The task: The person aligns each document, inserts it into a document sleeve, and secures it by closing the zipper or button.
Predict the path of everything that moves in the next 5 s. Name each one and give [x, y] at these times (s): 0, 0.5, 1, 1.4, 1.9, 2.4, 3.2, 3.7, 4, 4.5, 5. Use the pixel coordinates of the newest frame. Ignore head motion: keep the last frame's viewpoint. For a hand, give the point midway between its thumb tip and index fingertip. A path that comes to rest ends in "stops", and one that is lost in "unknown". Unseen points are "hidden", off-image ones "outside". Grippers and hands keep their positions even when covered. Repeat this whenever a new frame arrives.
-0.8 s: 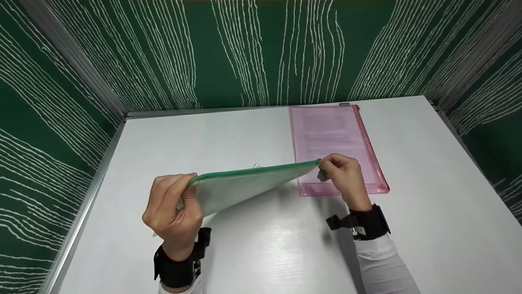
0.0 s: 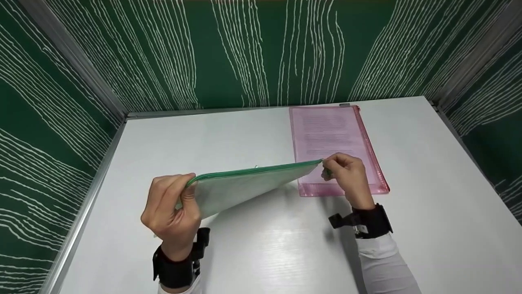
green zippered document sleeve: [245, 185] [246, 185] [245, 183] [251, 187] [257, 186] [268, 188] [297, 169] [306, 171] [297, 166] [283, 144] [259, 128]
left hand: [205, 176] [207, 173] [207, 175] [235, 183] [279, 203] [313, 222] [260, 183] [268, 196] [256, 184] [243, 168] [227, 160]
right hand: [334, 162] [334, 162] [320, 168] [303, 175] [298, 180] [308, 178] [332, 156] [342, 152] [342, 147] [332, 154] [321, 169]

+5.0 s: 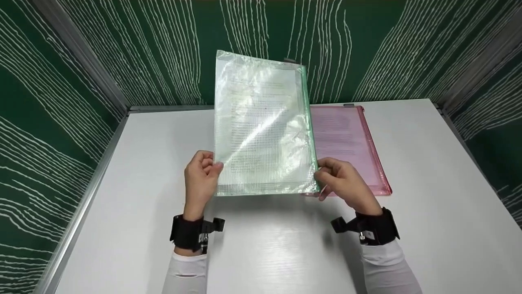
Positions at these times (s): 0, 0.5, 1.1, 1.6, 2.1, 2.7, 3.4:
green zippered document sleeve: [263, 127] [256, 132] [253, 140] [252, 144] [252, 147] stops
left hand: [230, 158] [224, 157] [222, 159] [223, 162] [224, 164] [224, 161] [223, 166]
right hand: [324, 171] [314, 172] [309, 175] [306, 177] [305, 179] [302, 179] [302, 183]

